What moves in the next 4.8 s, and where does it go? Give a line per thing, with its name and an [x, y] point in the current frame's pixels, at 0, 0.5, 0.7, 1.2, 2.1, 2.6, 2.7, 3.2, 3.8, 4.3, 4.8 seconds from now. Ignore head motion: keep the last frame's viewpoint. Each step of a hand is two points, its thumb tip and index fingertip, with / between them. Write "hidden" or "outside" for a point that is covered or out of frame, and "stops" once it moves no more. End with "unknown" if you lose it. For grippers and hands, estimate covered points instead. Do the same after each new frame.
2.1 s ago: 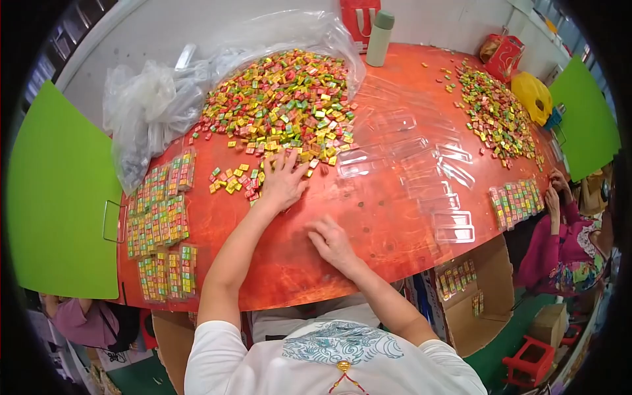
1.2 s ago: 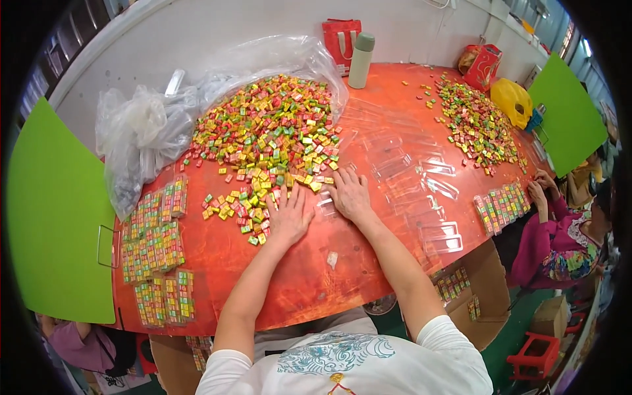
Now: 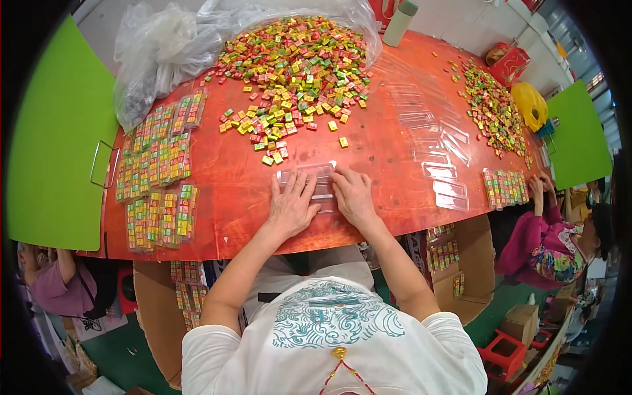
left hand: [317, 207]/[312, 176] [303, 200]/[289, 171] [280, 183]/[270, 159] [257, 168]/[265, 147] [264, 176]/[256, 172] [261, 151]/[259, 144] [263, 148]/[259, 142] [253, 177]/[245, 175] [254, 186]/[245, 178] [254, 193]/[244, 185] [259, 183]/[252, 169]
right hand: [334, 187]/[331, 175] [329, 181]/[330, 163] [337, 170]/[339, 153] [286, 162]/[279, 151] [284, 172]/[282, 160] [280, 154]/[279, 144] [274, 152]/[274, 145] [285, 156]/[284, 150] [269, 172]/[272, 168] [265, 178]/[262, 171] [279, 170]/[278, 164]

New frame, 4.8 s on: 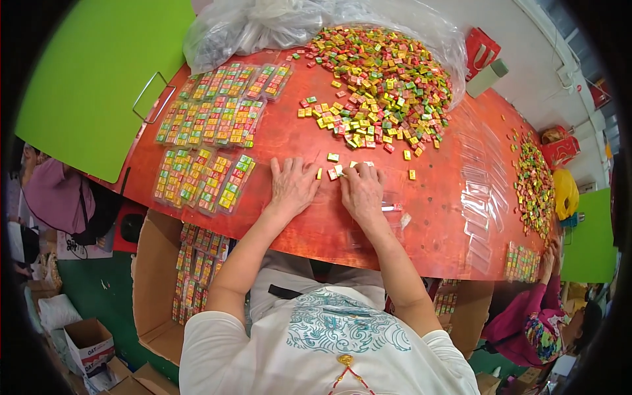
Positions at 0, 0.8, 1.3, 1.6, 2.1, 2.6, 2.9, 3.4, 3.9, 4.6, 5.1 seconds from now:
row of colorful wrapped candies: hidden hidden [312, 176] [318, 177] [335, 177] [328, 179] [324, 178] [327, 179] [335, 177] stops
left hand: [317, 181]/[315, 165] [314, 182]/[313, 168] [305, 186]/[302, 167] [307, 184]/[306, 168] [332, 188]/[331, 163] [321, 186]/[322, 167] [320, 187]/[319, 169] [332, 185]/[330, 166] [337, 183]/[337, 166] stops
right hand: [343, 178]/[345, 171] [324, 168]/[327, 165] [318, 177]/[324, 170] [332, 177]/[335, 171] [350, 177]/[354, 161] [347, 176]/[350, 169] [335, 183]/[340, 176] [348, 180]/[352, 171] [363, 186]/[366, 177] [347, 182]/[347, 174] [352, 160]/[353, 157]

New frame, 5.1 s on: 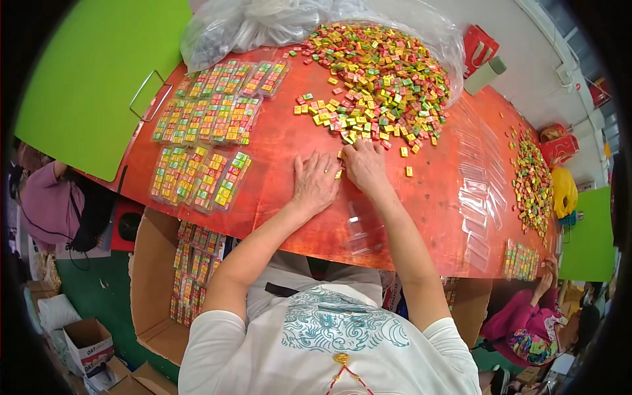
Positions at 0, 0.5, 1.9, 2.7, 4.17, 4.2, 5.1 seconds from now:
row of colorful wrapped candies: [333, 175] [331, 173] [320, 174] [353, 188] [367, 201] stops
left hand: [336, 180]/[334, 166] [333, 179]/[331, 162] [295, 188]/[296, 157] [343, 194]/[342, 183] [363, 230]/[363, 198] [364, 228]/[364, 196] [369, 227]/[373, 198]
right hand: [347, 157]/[348, 153] [348, 167]/[346, 160] [345, 192]/[347, 173] [361, 192]/[358, 179] [385, 196]/[387, 189] [385, 197]/[386, 190] [388, 196]/[391, 193]

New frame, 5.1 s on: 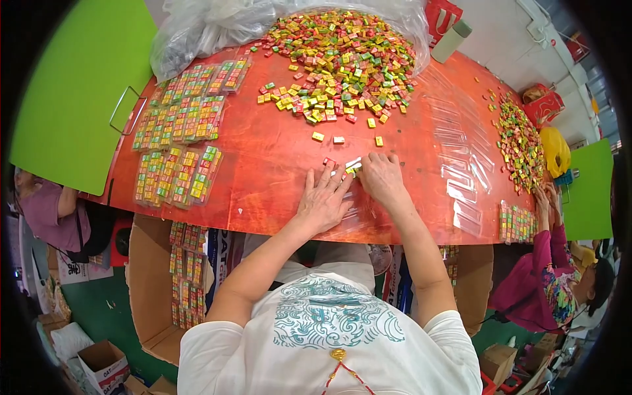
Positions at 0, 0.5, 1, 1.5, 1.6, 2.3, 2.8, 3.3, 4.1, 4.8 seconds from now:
right hand: [364, 170]/[366, 167] [360, 168]/[365, 166] [367, 159]/[371, 158] [360, 169]/[364, 165] [361, 169]/[363, 165] [362, 172]/[357, 168] [379, 168]/[379, 161] [368, 182]/[372, 172] [365, 171]/[365, 162] [360, 168]/[361, 163]

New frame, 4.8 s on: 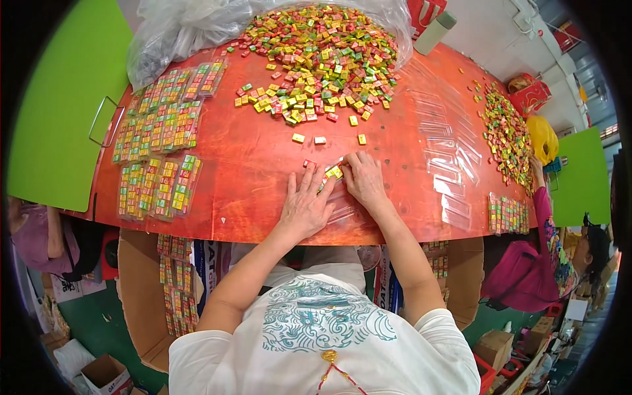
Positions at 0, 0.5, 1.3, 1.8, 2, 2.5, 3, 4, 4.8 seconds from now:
clear plastic tray: [327, 177] [327, 178] [323, 168] [232, 194] [233, 190] stops
clear plastic tray: [335, 198] [335, 198] [334, 204] [338, 202] [344, 184] [340, 176] [345, 177] stops
clear plastic tray: [336, 217] [336, 217] [336, 217] [338, 217] [342, 200] [337, 200] stops
yellow wrapped candy: [361, 139] [361, 139] [361, 139] [361, 139] [361, 139] [361, 139] [351, 142] [330, 147] [338, 146]
yellow wrapped candy: [298, 137] [298, 137] [298, 137] [298, 137] [298, 137] [298, 137] [301, 141] [310, 168] hidden
red and white wrapped candy: [308, 164] [308, 164] [308, 164] [308, 164] [308, 164] [313, 157] [315, 160] [315, 159] [317, 155]
row of colorful wrapped candies: [329, 176] [325, 179] [325, 167] [235, 190] [235, 187] [229, 189] stops
left hand: [331, 206]/[331, 178] [292, 169]/[294, 155] [315, 173]/[331, 148] [238, 198]/[234, 173] [252, 191]/[247, 167] [307, 166]/[306, 153] [290, 152]/[287, 146] [305, 173]/[301, 161] [310, 167]/[303, 156]
right hand: [344, 168]/[344, 163] [368, 170]/[367, 164] [361, 172]/[363, 166] [340, 216]/[342, 196] [345, 199]/[348, 181] [352, 169]/[353, 163] [328, 148]/[331, 141] [331, 153]/[332, 148] [350, 156]/[358, 156]

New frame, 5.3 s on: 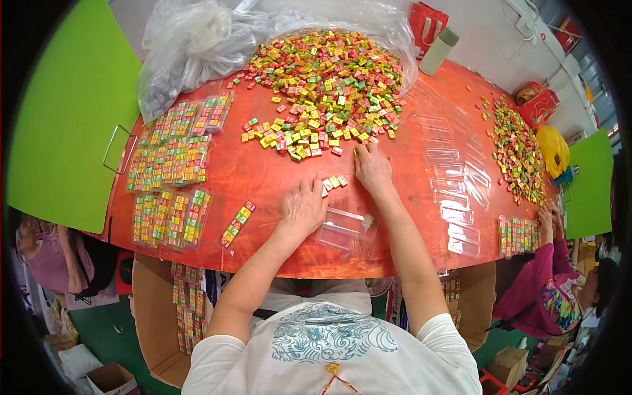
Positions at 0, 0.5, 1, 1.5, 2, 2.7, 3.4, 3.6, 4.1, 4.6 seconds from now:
right hand: [356, 155]/[361, 150] [339, 154]/[343, 147] [352, 170]/[359, 169] [350, 218]/[350, 212] [352, 176]/[341, 158] [352, 184]/[347, 162] [341, 183]/[336, 169] [341, 181]/[337, 165] [339, 184]/[337, 164] [348, 178]/[348, 169]

